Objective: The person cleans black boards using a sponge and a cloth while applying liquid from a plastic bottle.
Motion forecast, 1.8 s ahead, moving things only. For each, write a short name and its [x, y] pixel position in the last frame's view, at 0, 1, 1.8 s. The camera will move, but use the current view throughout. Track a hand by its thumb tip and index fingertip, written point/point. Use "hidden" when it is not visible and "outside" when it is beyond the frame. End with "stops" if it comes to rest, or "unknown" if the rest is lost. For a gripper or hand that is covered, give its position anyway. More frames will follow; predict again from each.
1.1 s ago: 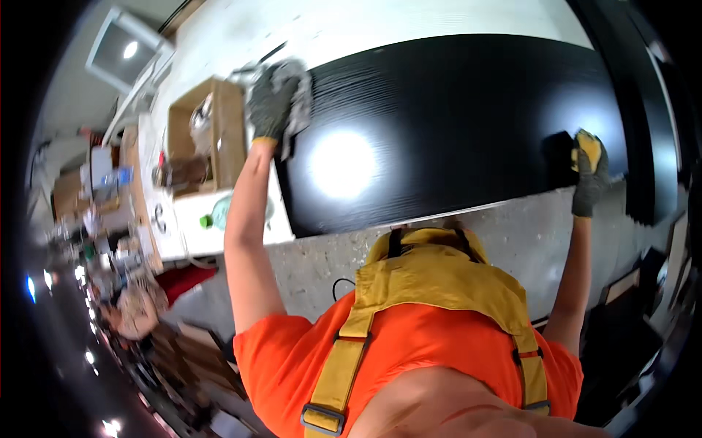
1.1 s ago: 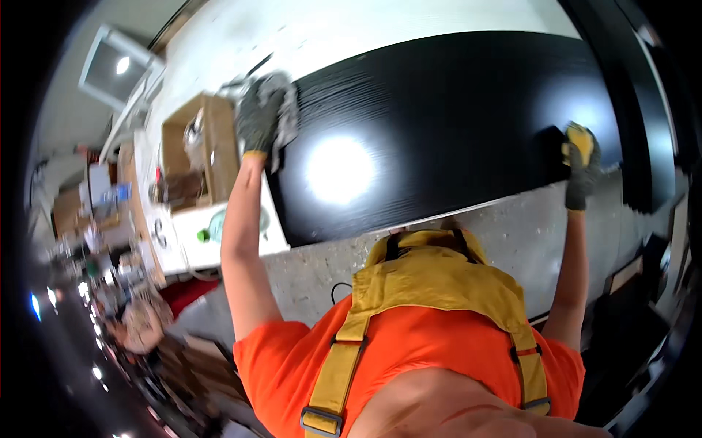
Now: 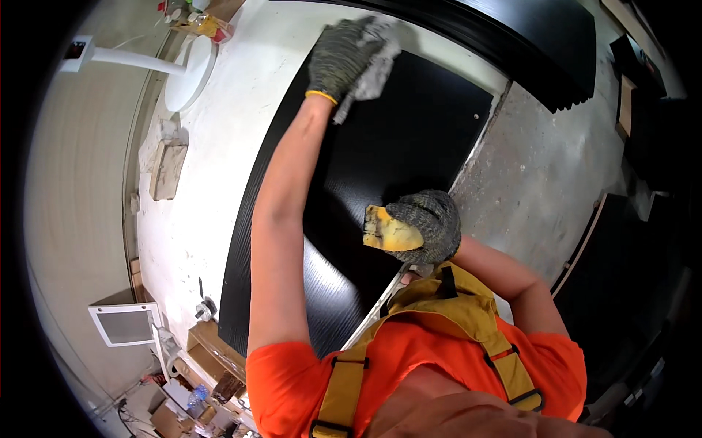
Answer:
gray cleaning cloth: [374, 66] [392, 298] [304, 402]
yellow sponge: [391, 231] [439, 80] [445, 28]
left hand: [383, 44]/[371, 18] [400, 301]/[414, 287] [294, 403]/[278, 397]
right hand: [391, 254]/[384, 217] [436, 54]/[436, 39] [433, 37]/[448, 23]

